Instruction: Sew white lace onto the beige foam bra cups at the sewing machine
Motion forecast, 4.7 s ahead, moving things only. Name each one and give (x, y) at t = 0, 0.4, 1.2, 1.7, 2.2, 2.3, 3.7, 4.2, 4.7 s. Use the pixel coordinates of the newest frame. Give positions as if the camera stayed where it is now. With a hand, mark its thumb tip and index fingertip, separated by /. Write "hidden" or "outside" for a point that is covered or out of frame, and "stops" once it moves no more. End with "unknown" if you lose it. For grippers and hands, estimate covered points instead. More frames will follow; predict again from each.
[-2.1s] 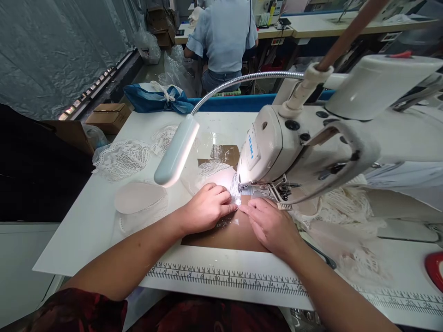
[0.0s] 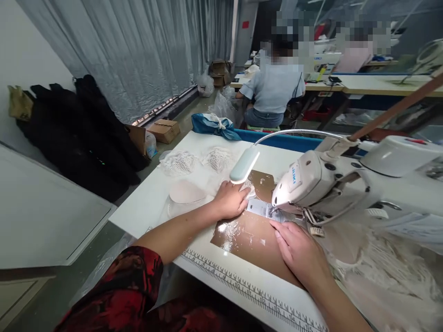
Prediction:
beige foam bra cup with white lace: (187, 193) (205, 208) (254, 249) (255, 244) (255, 240) (256, 242) (253, 232) (250, 228) (250, 220)
left hand: (248, 201)/(251, 189) (184, 189)/(180, 187) (263, 227)/(261, 223) (262, 223)/(256, 219) (258, 210)/(261, 211) (264, 224)/(266, 219) (265, 244)/(267, 230) (261, 235)/(267, 223) (261, 228)/(273, 225)
right hand: (280, 232)/(270, 222) (279, 231)/(270, 222) (270, 245)/(265, 244) (271, 241)/(267, 242) (272, 235)/(269, 227) (272, 236)/(270, 227) (285, 235)/(273, 224) (283, 237)/(269, 224) (282, 237)/(268, 226)

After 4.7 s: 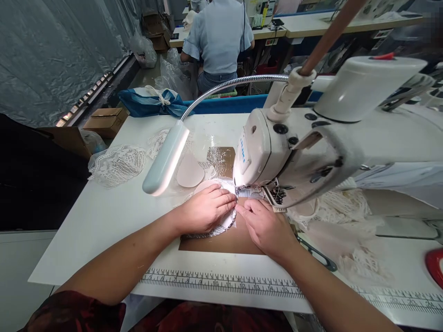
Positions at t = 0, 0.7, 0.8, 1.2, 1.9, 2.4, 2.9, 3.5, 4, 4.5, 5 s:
beige foam bra cup with white lace: (215, 209) (218, 205) (217, 204) (218, 197) (215, 188) stops
left hand: (228, 214)/(240, 205) (227, 210)/(238, 200) (226, 209)/(238, 199) (226, 205)/(237, 196) (228, 214)/(235, 201) (226, 210)/(237, 200) (231, 212)/(236, 194) (227, 209)/(223, 211) (224, 213)/(226, 213) (225, 218)/(234, 216) (224, 218)/(234, 216)
right hand: (250, 214)/(236, 207) (250, 210)/(237, 198) (250, 210)/(236, 198) (250, 210)/(237, 200) (251, 210)/(236, 199) (252, 210)/(237, 201) (254, 214)/(239, 204) (253, 219)/(238, 213) (249, 223)/(235, 219) (251, 226)/(236, 224) (251, 225)/(234, 219)

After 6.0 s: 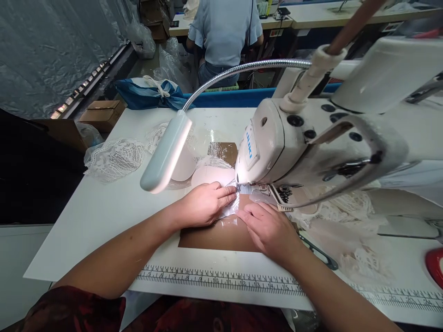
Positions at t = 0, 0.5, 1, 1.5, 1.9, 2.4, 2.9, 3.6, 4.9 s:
beige foam bra cup with white lace: (215, 181) (213, 175) (213, 173) (213, 198) (212, 195) (211, 193) (210, 188) (210, 181) (204, 177)
left hand: (222, 208)/(237, 196) (221, 201)/(237, 194) (223, 196)/(235, 188) (223, 232)/(225, 208) (228, 215)/(224, 220) (235, 215)/(237, 209) (234, 211)/(236, 201) (229, 204)/(236, 195) (222, 193)/(228, 180)
right hand: (252, 219)/(237, 214) (253, 207)/(238, 196) (254, 207)/(237, 196) (256, 210)/(242, 198) (249, 213)/(239, 199) (243, 221)/(239, 222) (244, 218)/(239, 218) (245, 213)/(238, 207) (241, 210)/(235, 197)

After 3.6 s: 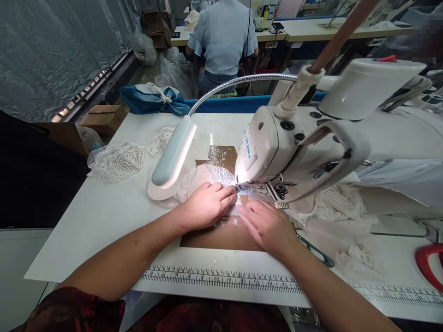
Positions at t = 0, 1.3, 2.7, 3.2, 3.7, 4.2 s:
beige foam bra cup with white lace: (211, 183) (205, 179) (208, 242) (202, 257) (198, 271) (197, 270)
dark metal thread snips: (316, 252) (316, 252) (292, 239) (340, 262) (237, 233) (231, 232)
left hand: (230, 205)/(235, 196) (222, 194)/(228, 182) (210, 211)/(213, 198) (217, 218)/(219, 217) (218, 229)/(227, 226) (221, 234)/(219, 240)
right hand: (245, 213)/(238, 208) (241, 210)/(235, 198) (313, 248)/(288, 229) (326, 251)/(312, 234) (235, 232)/(226, 214) (228, 229)/(223, 226)

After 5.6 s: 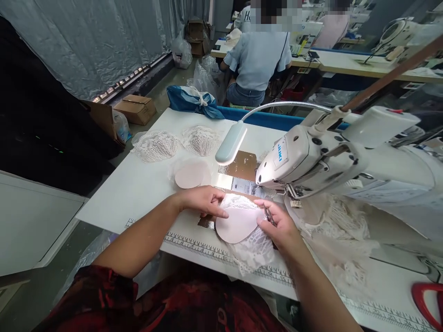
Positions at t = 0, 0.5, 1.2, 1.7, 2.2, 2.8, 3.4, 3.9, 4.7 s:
beige foam bra cup with white lace: (192, 173) (192, 173) (206, 206) (222, 218) (221, 222) (224, 230) (224, 229) (222, 231) (222, 239)
beige foam bra cup with white lace: (239, 219) (229, 223) (255, 234) (264, 247) stops
dark metal thread snips: (269, 216) (259, 217) (260, 235) (251, 206) (256, 209) (254, 202) (249, 209) stops
left hand: (230, 217)/(228, 210) (237, 209)/(236, 207) (218, 187)/(216, 189) (226, 198)/(229, 194) (228, 203)/(226, 200) (239, 212)/(237, 214) (242, 211)/(235, 215) (241, 214)/(233, 218) (241, 220)/(224, 220)
right hand: (255, 218)/(252, 203) (249, 216)/(246, 212) (265, 238)/(260, 242) (239, 208)/(237, 210) (241, 213)/(241, 208) (250, 202)/(244, 200) (244, 212)/(240, 207) (243, 209)/(240, 211) (241, 213)/(239, 214)

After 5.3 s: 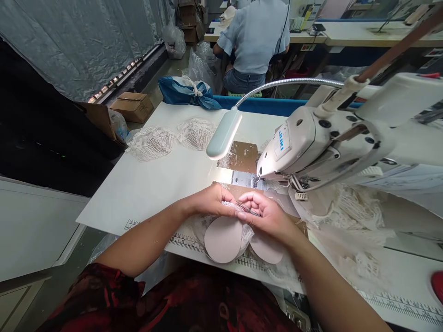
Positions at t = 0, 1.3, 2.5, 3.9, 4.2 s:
beige foam bra cup with white lace: (224, 236) (246, 213) (237, 187) (226, 191) (189, 207)
beige foam bra cup with white lace: (268, 245) (268, 245) (268, 245) (268, 245) (226, 227)
dark metal thread snips: (246, 207) (265, 204) (260, 207) (299, 233) (250, 212)
left hand: (241, 214)/(235, 216) (252, 206)/(252, 195) (251, 199)/(258, 192) (228, 190)/(228, 191) (188, 193)/(185, 187)
right hand: (241, 211)/(241, 203) (264, 204)/(255, 194) (266, 208)/(253, 195) (284, 228)/(286, 231) (241, 214)/(232, 207)

